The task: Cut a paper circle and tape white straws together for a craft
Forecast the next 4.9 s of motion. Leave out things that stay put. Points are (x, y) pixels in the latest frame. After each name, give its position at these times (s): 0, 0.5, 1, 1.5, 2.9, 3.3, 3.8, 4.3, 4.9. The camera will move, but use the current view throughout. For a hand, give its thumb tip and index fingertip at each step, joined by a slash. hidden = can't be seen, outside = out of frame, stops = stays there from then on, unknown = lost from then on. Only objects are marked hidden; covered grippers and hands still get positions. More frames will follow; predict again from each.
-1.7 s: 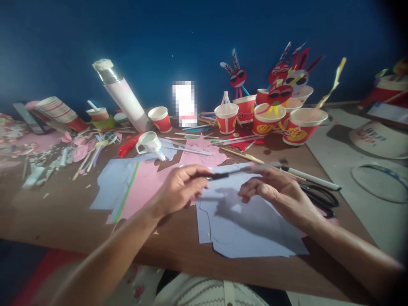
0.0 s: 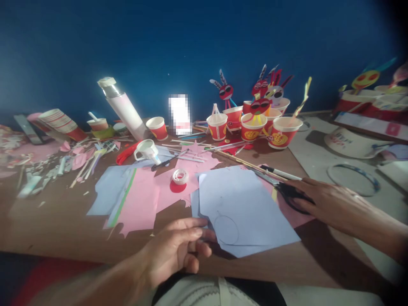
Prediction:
light blue paper sheet with drawn circle: (242, 209) (250, 205) (248, 211) (239, 210) (165, 124) (169, 122) (175, 136) stops
black-handled scissors: (284, 189) (283, 190) (298, 198) hidden (285, 192) (240, 188) (214, 184) stops
left hand: (204, 230)/(206, 224) (240, 214)/(231, 230) (229, 224)/(227, 248) (208, 212)/(198, 233) (163, 162)/(158, 166) (181, 152)/(183, 156) (188, 164)/(199, 175) (191, 169)/(203, 185) (191, 169)/(202, 177)
right hand: (296, 194)/(280, 179) (294, 196)/(283, 181) (309, 200)/(293, 191) unknown

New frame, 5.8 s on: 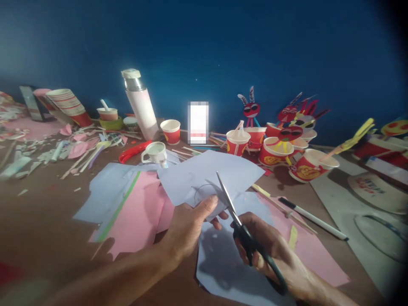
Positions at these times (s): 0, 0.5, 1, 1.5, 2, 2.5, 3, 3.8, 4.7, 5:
light blue paper sheet with drawn circle: (209, 176) (210, 174) (209, 174) (210, 175) (219, 182) (222, 181) (221, 181) (223, 181) (223, 184) (223, 186)
left hand: (218, 195)/(222, 208) (216, 194)/(221, 205) (216, 194)/(222, 204) (214, 195)/(220, 207) (214, 194)/(219, 210) (215, 196)/(219, 213) (213, 196)/(218, 220) (213, 199)/(215, 219) (213, 199)/(214, 219) (213, 195)/(215, 209)

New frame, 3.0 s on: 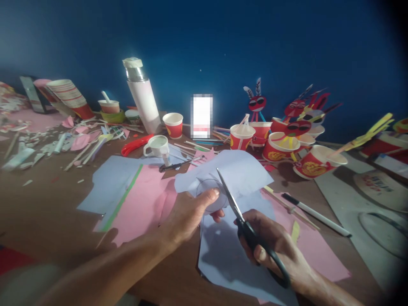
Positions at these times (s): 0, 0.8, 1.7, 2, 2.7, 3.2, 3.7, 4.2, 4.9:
light blue paper sheet with drawn circle: (225, 175) (226, 174) (227, 178) (227, 180) (229, 184) (230, 186) (230, 185) (230, 183) (231, 188)
left hand: (217, 190)/(221, 213) (216, 192)/(218, 212) (216, 193)/(216, 212) (216, 189)/(218, 203) (219, 193)/(219, 204) (220, 193)/(219, 204) (219, 191)/(218, 204) (219, 195)/(215, 203) (220, 196)/(213, 201)
right hand: (255, 251)/(242, 236) (254, 250)/(240, 236) (252, 249)/(240, 235) (251, 249)/(240, 235) (255, 251)/(239, 236) (254, 251)/(238, 233) (253, 248)/(240, 233) (253, 252)/(239, 237) (253, 251)/(249, 250)

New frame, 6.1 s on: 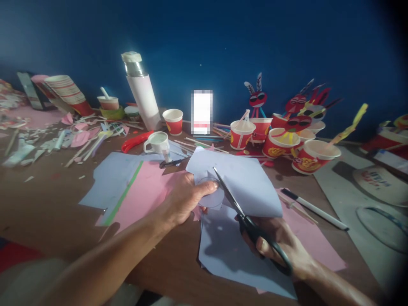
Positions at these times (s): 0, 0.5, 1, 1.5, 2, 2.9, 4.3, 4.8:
light blue paper sheet with drawn circle: (237, 180) (237, 186) (238, 186) (240, 193) (241, 194) (242, 183) (224, 167) (228, 169)
black-handled scissors: (245, 220) (245, 220) (246, 220) (246, 219) (247, 218) (247, 216) (271, 218) (266, 220)
left hand: (217, 184)/(218, 186) (218, 185)/(217, 191) (218, 184)/(217, 188) (219, 188)/(219, 189) (219, 188)/(218, 189) (218, 177)/(217, 186) (210, 172)/(207, 181) unknown
right hand: (255, 245)/(255, 250) (252, 247)/(250, 244) (251, 244)/(255, 243) (249, 245)/(250, 239) (252, 244)/(256, 239) (250, 238)/(254, 238) (304, 242)/(267, 229) (291, 246)/(263, 231)

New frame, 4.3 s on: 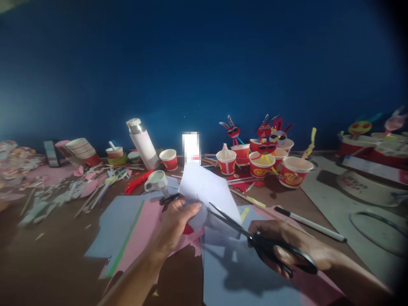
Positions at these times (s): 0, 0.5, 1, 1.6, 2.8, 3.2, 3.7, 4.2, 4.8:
light blue paper sheet with drawn circle: (212, 197) (215, 198) (219, 199) (226, 201) (224, 203) (225, 203) (223, 202) stops
black-handled scissors: (255, 239) (251, 241) (246, 244) (244, 245) stops
right hand: (277, 256)/(258, 252) (267, 262)/(254, 254) (258, 266)/(245, 255) (255, 268)/(243, 256) (254, 263)/(244, 255) (253, 264)/(244, 256) (253, 262)/(242, 252) (253, 267)/(241, 254) (252, 268)/(241, 255)

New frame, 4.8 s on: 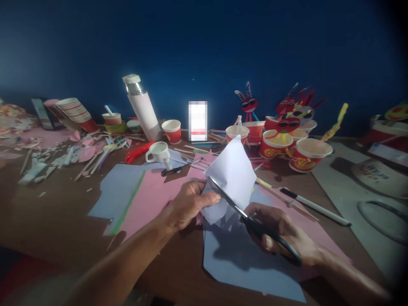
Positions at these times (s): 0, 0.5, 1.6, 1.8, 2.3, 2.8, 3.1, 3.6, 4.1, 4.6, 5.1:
light blue paper sheet with drawn circle: (231, 179) (230, 179) (235, 181) (234, 181) (234, 181) (237, 183) (235, 187) (237, 187) (237, 190) (238, 186) (239, 190)
left hand: (221, 195)/(218, 201) (223, 191)/(220, 201) (220, 195)/(216, 200) (219, 195)/(215, 201) (220, 188)/(215, 200) (217, 190)/(214, 197) (218, 192)/(218, 196) (217, 194)/(217, 198) (218, 193)/(217, 198) (219, 187)/(213, 197) (217, 189)/(214, 196)

